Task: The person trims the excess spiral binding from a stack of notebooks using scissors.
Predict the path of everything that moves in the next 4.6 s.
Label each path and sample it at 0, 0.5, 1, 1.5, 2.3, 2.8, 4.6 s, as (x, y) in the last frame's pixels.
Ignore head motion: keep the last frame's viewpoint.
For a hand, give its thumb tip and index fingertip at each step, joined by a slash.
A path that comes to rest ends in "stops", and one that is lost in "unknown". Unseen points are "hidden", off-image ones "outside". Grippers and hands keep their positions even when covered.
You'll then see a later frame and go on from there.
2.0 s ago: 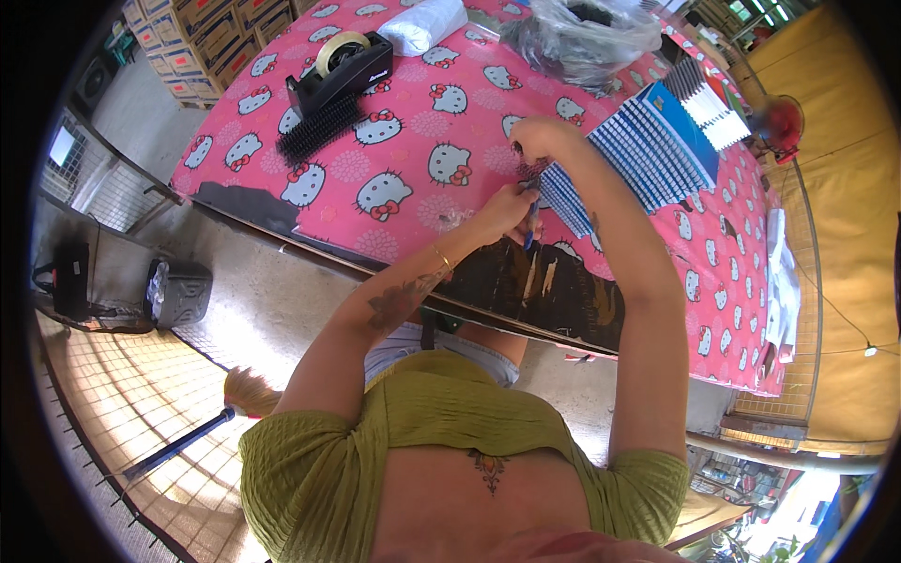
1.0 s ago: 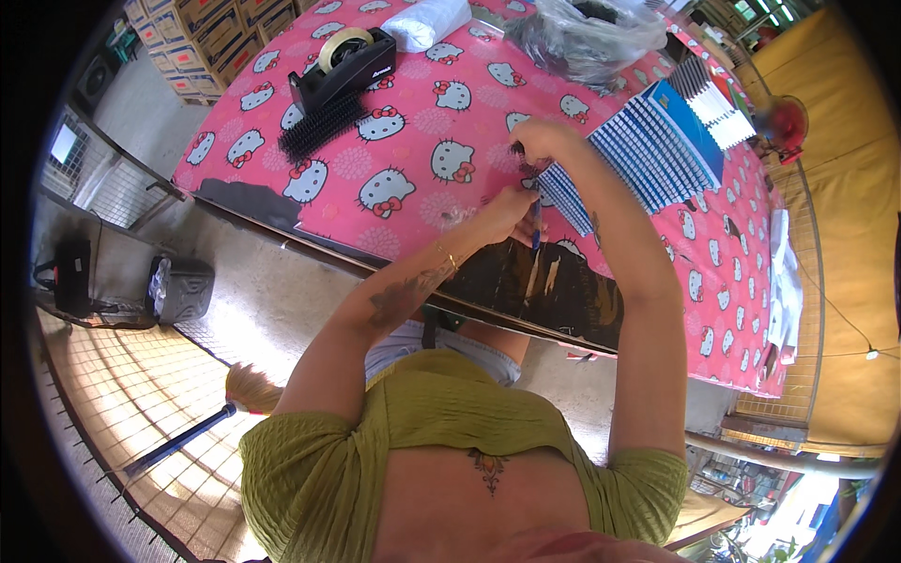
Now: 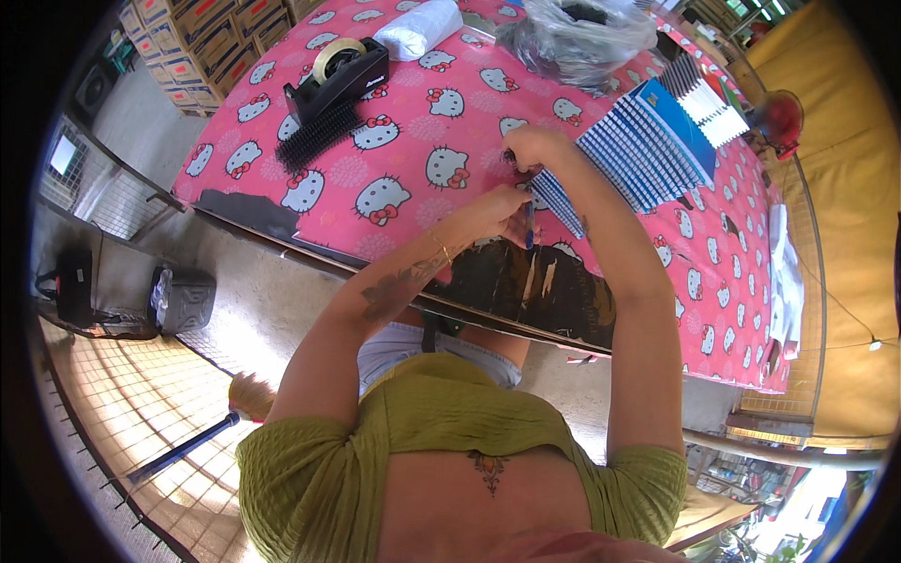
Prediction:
blue-handled scissors: (529, 208) (528, 204) (430, 175) (380, 168) stops
bunch of black spiral binding offcuts: (511, 158) (507, 158) (480, 166) (485, 171) (505, 168) (517, 165) (485, 172)
left hand: (529, 194)/(531, 213) (529, 191)/(533, 207) (442, 184)/(431, 171) (480, 191)/(460, 141) (517, 176)/(522, 160) (533, 170)/(528, 167) (488, 177)/(492, 154)
right hand: (530, 168)/(520, 158) (523, 174)/(515, 158) (497, 176)/(494, 161) (510, 156)/(500, 136) (506, 233)/(506, 218) (514, 222)/(512, 214) (502, 183)/(504, 163)

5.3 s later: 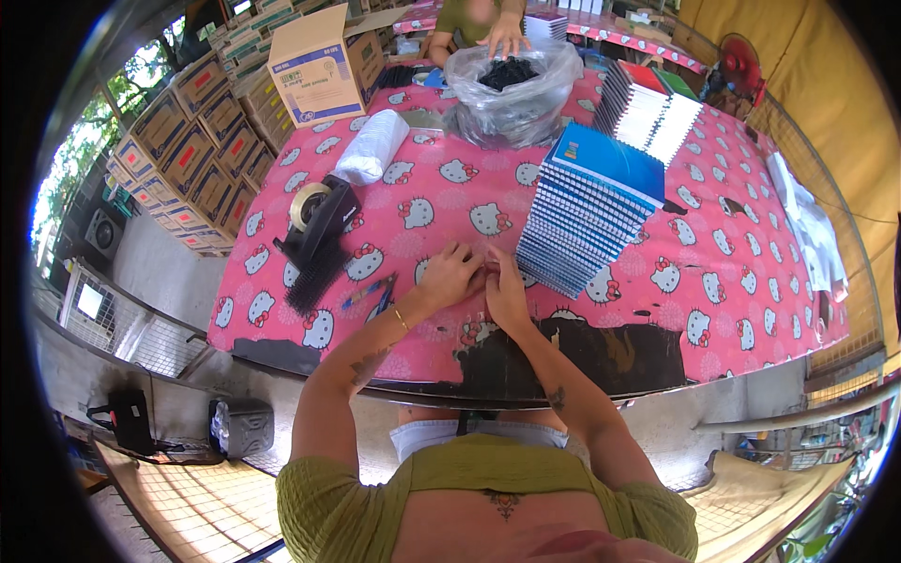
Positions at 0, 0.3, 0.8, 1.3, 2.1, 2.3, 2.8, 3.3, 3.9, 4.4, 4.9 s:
blue-handled scissors: (379, 290) (379, 290) (379, 290) (379, 290) (521, 224) (540, 205) (536, 198) (530, 208) (524, 212) (533, 229) (535, 229)
bunch of black spiral binding offcuts: (480, 267) (442, 218) hidden hidden hidden hidden hidden hidden hidden hidden hidden
left hand: (478, 273)/(474, 261) (450, 207)/(449, 212) (508, 37)/(503, 46) (494, 88)/(490, 82) (486, 220)/(507, 216) (511, 206)/(536, 203) (521, 216)/(521, 195) (518, 218)/(529, 208) (516, 219)/(528, 220) (507, 222)/(530, 224) (507, 222)/(534, 224)
right hand: (494, 276)/(491, 246) (486, 279)/(486, 252) (472, 288)/(473, 272) (467, 288)/(468, 273) (564, 180)/(545, 147) (562, 181)/(545, 155) (566, 187)/(546, 156) stops

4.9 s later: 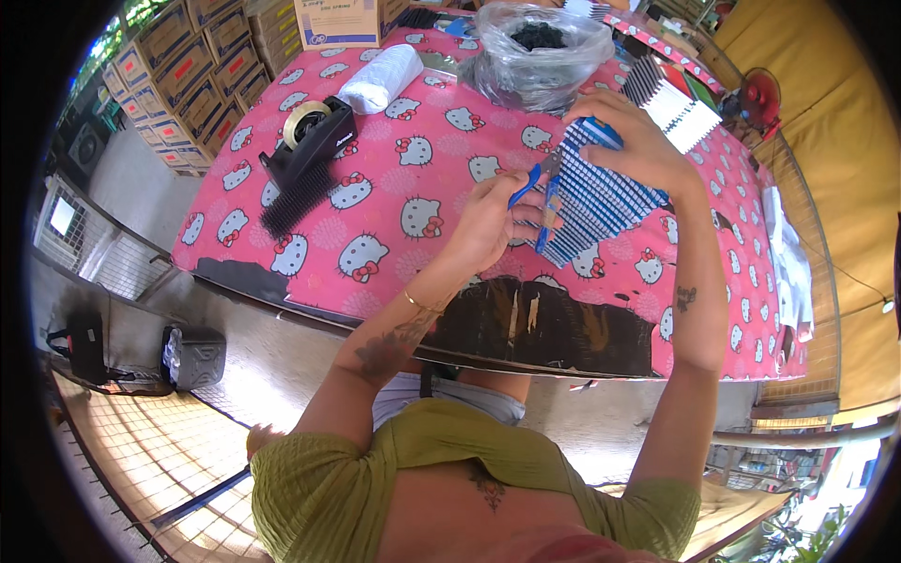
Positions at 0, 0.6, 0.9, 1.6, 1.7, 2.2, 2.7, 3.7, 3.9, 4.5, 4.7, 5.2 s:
blue-handled scissors: (543, 187) (535, 183) (534, 189) (524, 177) (522, 178) (536, 187) (532, 200) (524, 196) (531, 205) (523, 196) (525, 196) (526, 207)
left hand: (520, 173)/(543, 182) (528, 179)/(537, 172) (521, 182)/(533, 176) (524, 180)/(523, 155) (521, 181)/(524, 161) (534, 191)/(526, 166) (515, 184)/(533, 189) (521, 197)/(522, 184) (512, 193)/(527, 197) (519, 200)/(523, 190) (522, 210)/(526, 182) (507, 194)/(524, 197)

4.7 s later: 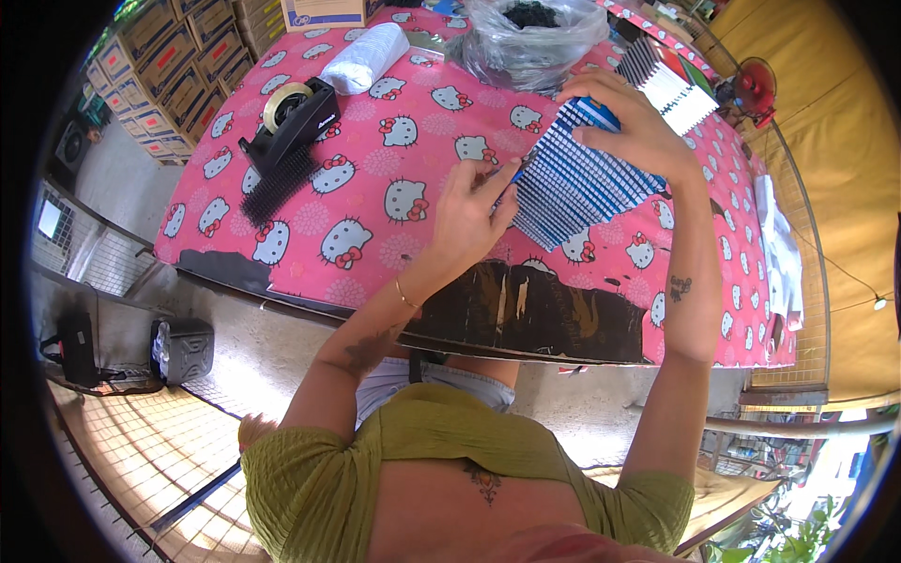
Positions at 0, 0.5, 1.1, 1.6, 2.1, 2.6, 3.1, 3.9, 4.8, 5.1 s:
blue-handled scissors: (514, 177) (515, 189) (515, 194) (507, 194) (510, 193) (509, 195) (507, 198) (505, 202) (487, 213) (490, 209)
left hand: (511, 192)/(516, 163) (496, 176)/(513, 179) (497, 184)/(508, 184) (498, 186)/(504, 179) (494, 185)/(505, 180) (497, 187)/(505, 188) (496, 185)/(507, 194) (492, 189)/(499, 195) (478, 200)/(490, 202) (482, 196)/(494, 199)
right hand: (582, 134)/(568, 99) (584, 135)/(569, 97) (584, 134)/(569, 97) (583, 133)/(568, 97) (584, 133)/(570, 96) (583, 132)/(568, 100) (584, 134)/(568, 98) (584, 134)/(568, 98) (570, 212)/(658, 189) (573, 195)/(633, 183)

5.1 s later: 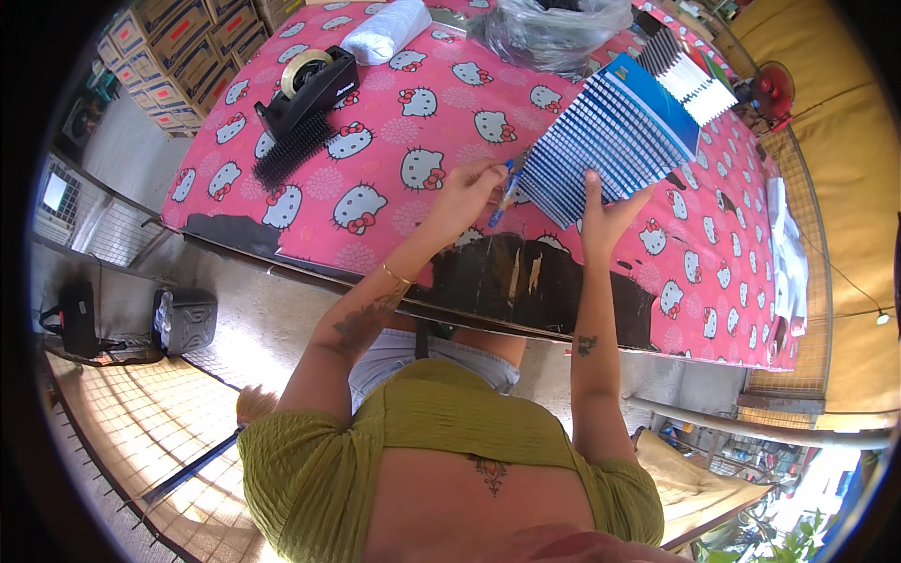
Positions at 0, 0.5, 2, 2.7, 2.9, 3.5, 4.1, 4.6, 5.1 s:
blue-handled scissors: (508, 182) (522, 169) (510, 169) (515, 180) (506, 167) (500, 180) (498, 175) (498, 189) (494, 182)
left hand: (501, 168)/(513, 173) (515, 157)/(525, 165) (514, 171)/(517, 157) (506, 164)/(514, 172) (510, 173)/(511, 163) (499, 169)/(507, 170) (504, 183)/(509, 160) (492, 176)/(501, 181) (494, 174)/(498, 186)
right hand: (591, 173)/(651, 167) (594, 172)/(649, 169) (578, 175)/(640, 174) (567, 179)/(640, 178) (566, 179)/(640, 179) (563, 184)/(634, 180) (563, 189)/(632, 183) (562, 188)/(618, 184) (559, 188)/(619, 185)

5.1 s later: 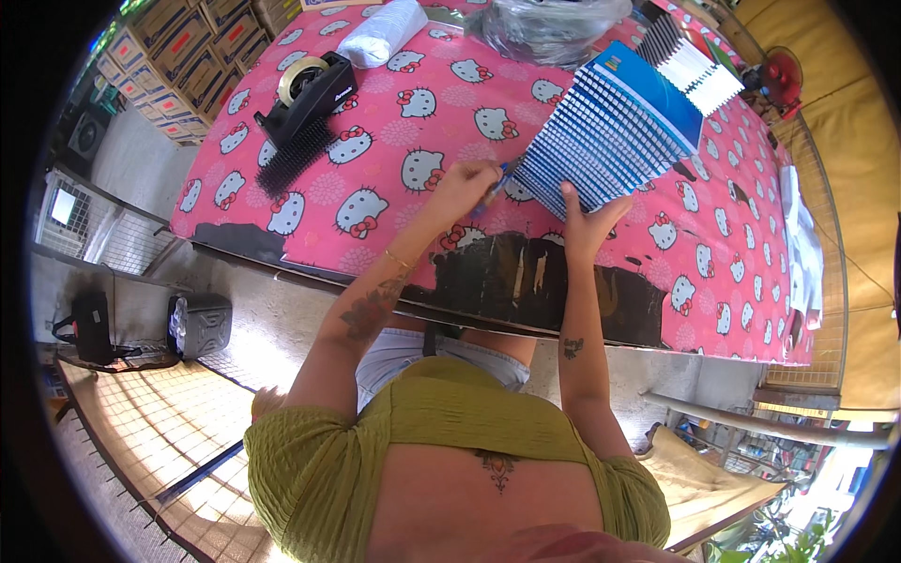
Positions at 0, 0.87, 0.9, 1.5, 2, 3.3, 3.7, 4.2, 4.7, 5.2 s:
blue-handled scissors: (497, 180) (507, 191) (507, 191) (500, 190) (502, 195) (502, 195) (500, 188) (498, 199) (499, 185) (494, 198)
right hand: (563, 185)/(625, 179) (554, 190)/(626, 182) (555, 190)/(626, 182) (551, 193)/(624, 184) (549, 199)/(625, 180) (557, 208)/(626, 177) (555, 212)/(625, 178) (557, 214)/(630, 176) stops

